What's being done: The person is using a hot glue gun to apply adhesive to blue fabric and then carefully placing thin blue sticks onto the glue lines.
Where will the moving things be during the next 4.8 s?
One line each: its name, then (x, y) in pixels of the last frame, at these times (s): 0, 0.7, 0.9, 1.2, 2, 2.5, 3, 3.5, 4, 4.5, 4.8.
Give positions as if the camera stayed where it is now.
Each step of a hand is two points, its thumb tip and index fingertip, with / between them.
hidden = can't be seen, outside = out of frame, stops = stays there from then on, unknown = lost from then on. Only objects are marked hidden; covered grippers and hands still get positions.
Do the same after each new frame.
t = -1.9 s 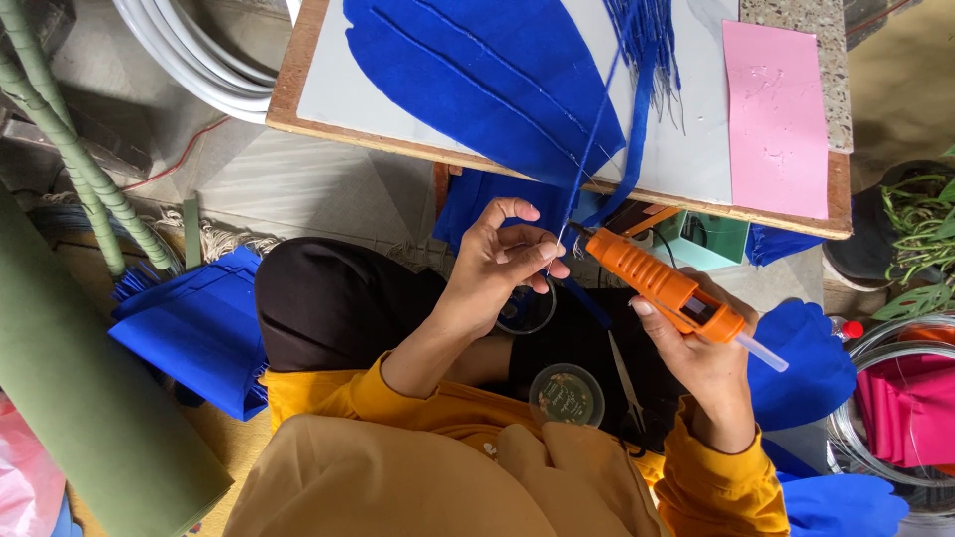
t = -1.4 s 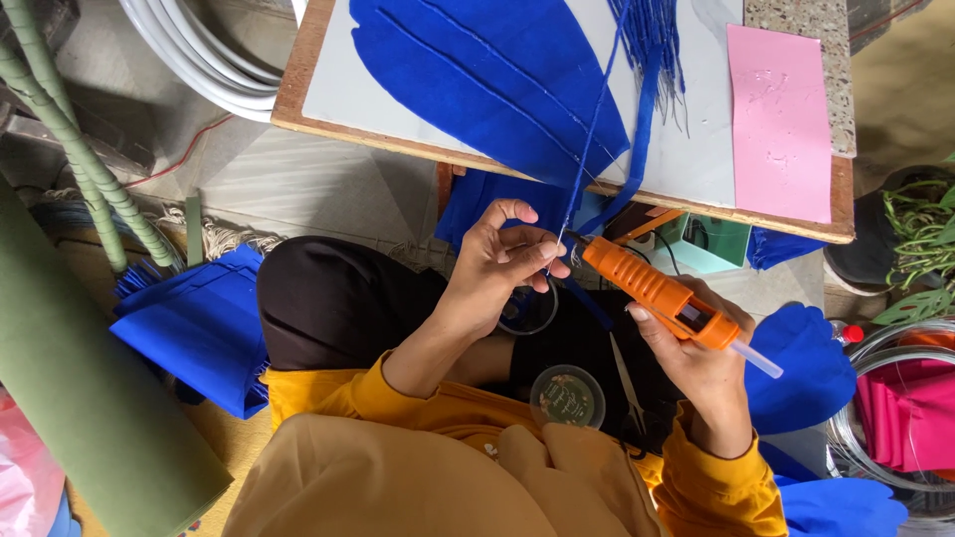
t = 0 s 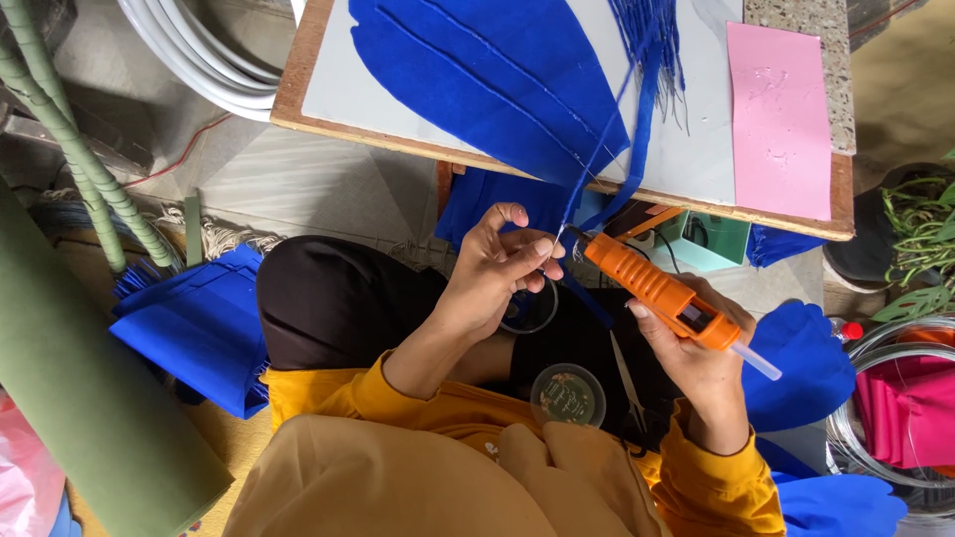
orange hot glue gun: (667, 297) (744, 273) (795, 232) (846, 98) (827, 110) stops
thin blue-wrapped wire stick: (607, 125) (595, 122) (570, 136) (495, 94) (527, 94) (533, 80) (571, 97) (587, 103) (580, 101) (577, 97) (585, 98)
long blue fabric strip: (634, 176) (634, 176) (634, 176) (634, 176) (634, 176) (638, 174) (575, 226) (566, 244) (564, 241) (569, 228) (571, 231)
left hand: (547, 243)/(526, 222) (547, 245)/(527, 232) (547, 252)/(537, 233) (512, 250)/(508, 228) (519, 227)/(509, 214) (516, 217)/(503, 205) (539, 237)/(530, 196) (544, 250)/(541, 203) (541, 246)/(538, 210) (530, 237)/(534, 209) (524, 238)/(534, 213)
right hand: (632, 298)/(654, 289) (699, 296)/(704, 265) (765, 242)/(758, 215) (814, 116)/(811, 148) (677, 102)/(683, 90) (675, 68)/(669, 66) (584, 206)/(568, 206) (583, 218)/(565, 218) (576, 222)/(559, 216) (540, 229)/(535, 209) (540, 221)/(539, 213)

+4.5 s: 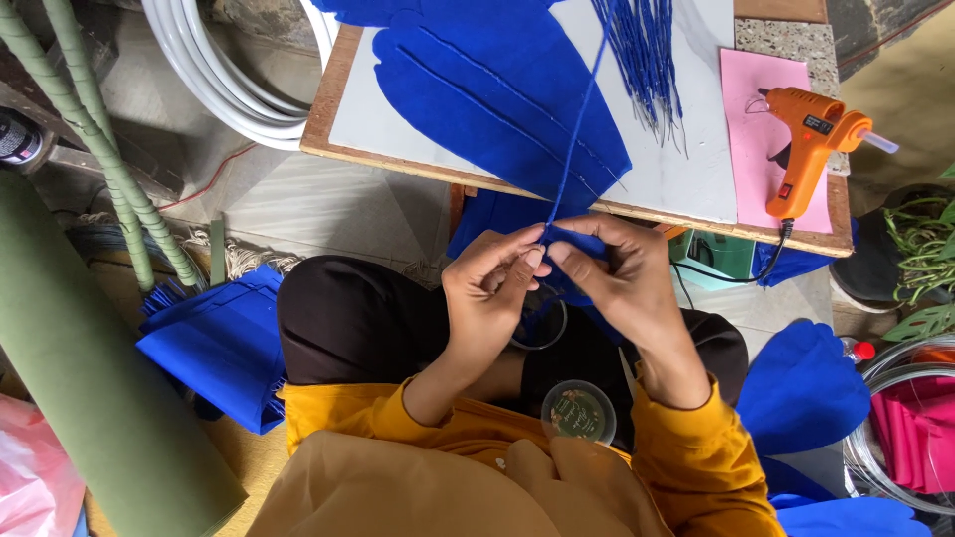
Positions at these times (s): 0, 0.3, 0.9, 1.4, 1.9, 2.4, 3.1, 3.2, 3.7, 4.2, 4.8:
thin blue-wrapped wire stick: (577, 127) (585, 128) (521, 152) (533, 157) (531, 156) (545, 159) (535, 160) (536, 161) (523, 166) (534, 162) (552, 159)
long blue fabric strip: (573, 246) (575, 249) (569, 274) (555, 283) (562, 280) (559, 287) (548, 292) (544, 293) (540, 292) (546, 287) (558, 281)
left hand: (537, 255)/(540, 228) (531, 255)/(540, 231) (542, 231)/(552, 220) (539, 232)/(548, 223) (545, 251)/(555, 235) (546, 253)/(555, 242) (537, 257)/(545, 245) (537, 259)/(545, 245) (538, 256)/(540, 242) (540, 249)/(538, 246) (548, 250)/(550, 251)
right hand: (545, 246)/(540, 228) (546, 239)/(544, 231) (540, 269)/(537, 267) (540, 279)/(533, 269) (541, 277)/(536, 273) (537, 285)/(533, 284) (536, 291)/(530, 285) (534, 288)/(532, 287) (538, 286)/(531, 282) (544, 273)/(536, 269) (544, 269)/(540, 269)

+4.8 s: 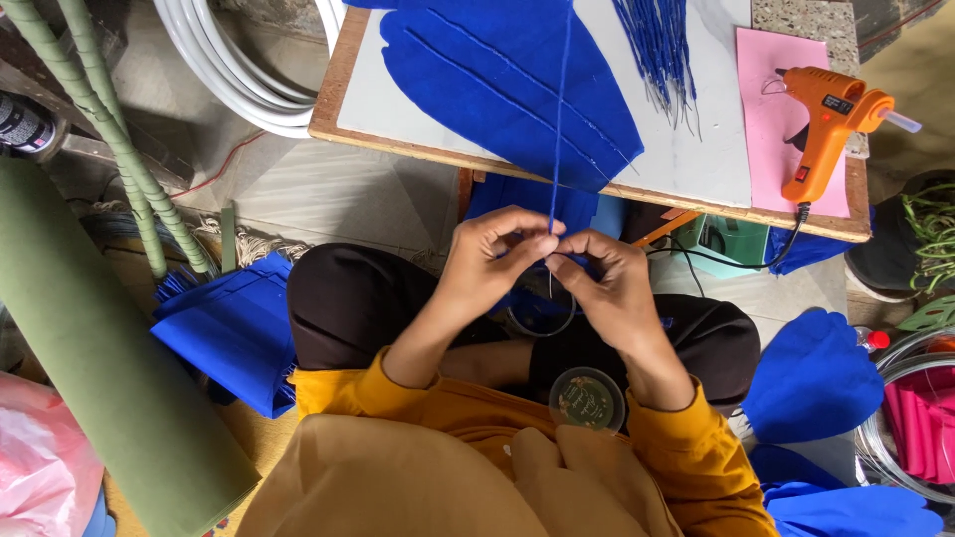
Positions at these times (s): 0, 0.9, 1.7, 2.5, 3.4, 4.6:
thin blue-wrapped wire stick: (558, 140) (545, 154) (550, 153) (554, 145) (546, 132) (594, 152)
long blue fabric strip: (564, 265) (571, 275) (559, 272) (564, 279) (566, 293) (568, 304)
left hand: (555, 234)/(556, 234) (555, 238)/(548, 246) (553, 248)/(549, 249) (560, 248)/(562, 261) (565, 247)/(566, 254) (568, 259)/(567, 255)
right hand: (550, 254)/(547, 253) (552, 254)/(551, 253) (562, 268)/(558, 260) (568, 273)/(562, 273) (571, 264)/(568, 259) (565, 268)/(570, 264)

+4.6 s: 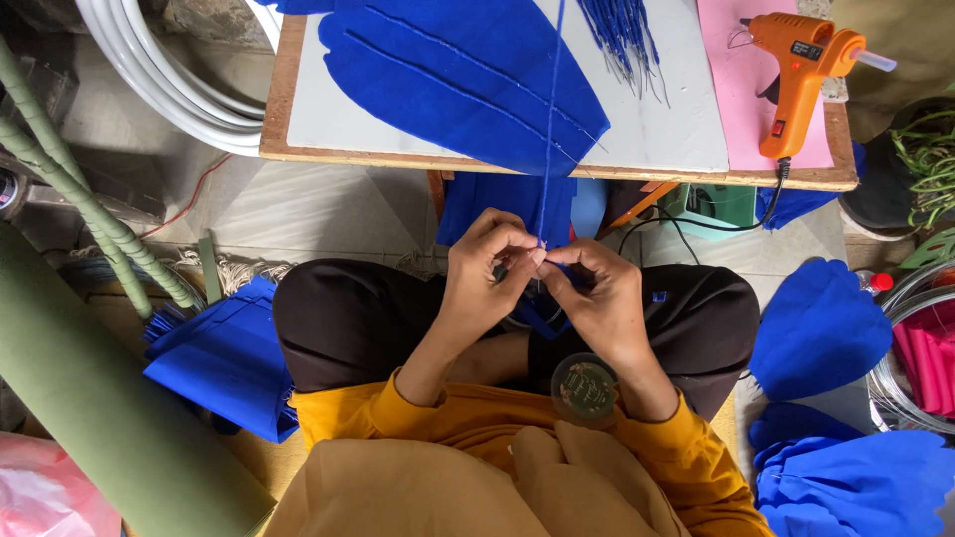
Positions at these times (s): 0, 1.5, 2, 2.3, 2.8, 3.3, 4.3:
orange hot glue gun: (800, 66) (800, 66) (800, 66) (800, 66) (803, 66) (807, 192) (698, 277)
thin blue-wrapped wire stick: (549, 137) (529, 144) (534, 142) (541, 140) (510, 83) (539, 82) (571, 103)
long blue fabric strip: (543, 298) (547, 306) (557, 284) (566, 277) (563, 232) (565, 226) (558, 246)
left hand: (538, 252)/(536, 247) (548, 261)/(554, 261) (551, 253)/(548, 255) (559, 248)/(554, 247) (554, 203)/(548, 206) (572, 165)/(565, 168) (585, 179)/(583, 176)
right hand: (535, 262)/(540, 257) (549, 270)/(547, 275) (565, 261)/(555, 265) (572, 259)/(566, 260) (763, 91)/(834, 73) (779, 223)/(778, 193) (652, 287)/(670, 292)

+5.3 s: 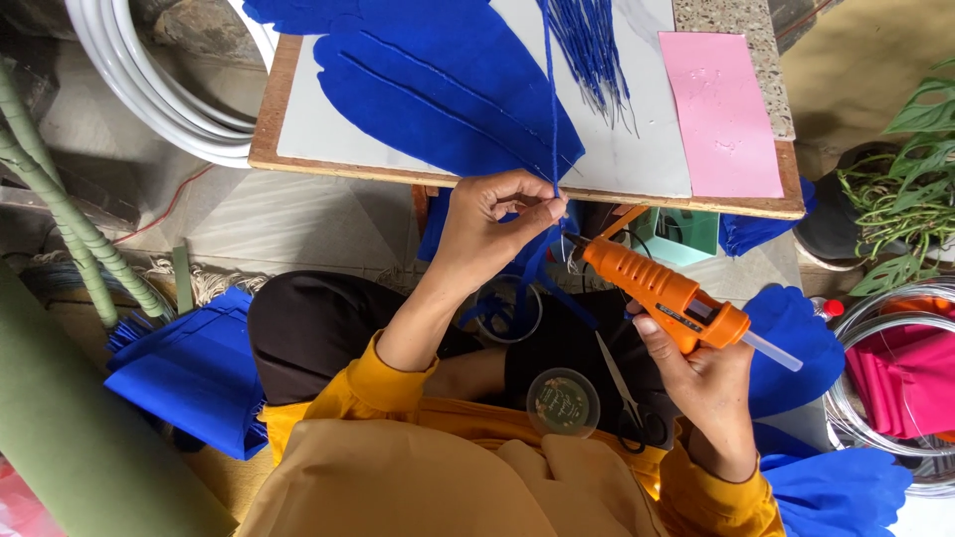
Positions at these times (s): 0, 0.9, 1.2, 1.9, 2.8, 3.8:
orange hot glue gun: (667, 295) (666, 304) (666, 305) (663, 305) (761, 107) hidden
thin blue-wrapped wire stick: (554, 122) (549, 121) (545, 123) (548, 123) (532, 127) (576, 225)
long blue fabric strip: (537, 260) (534, 264) (533, 265) (534, 266) (536, 266) (592, 289)
left hand: (565, 205)/(563, 201) (560, 205)/(561, 201) (558, 205)/(558, 202) (558, 208)/(557, 205) (553, 221)/(549, 223) (590, 275)/(582, 272)
right hand: (623, 308)/(643, 306) (623, 320)/(644, 310) (626, 320)/(644, 308) (630, 322)/(644, 314) (739, 127)/(753, 161) (635, 436)/(654, 407)

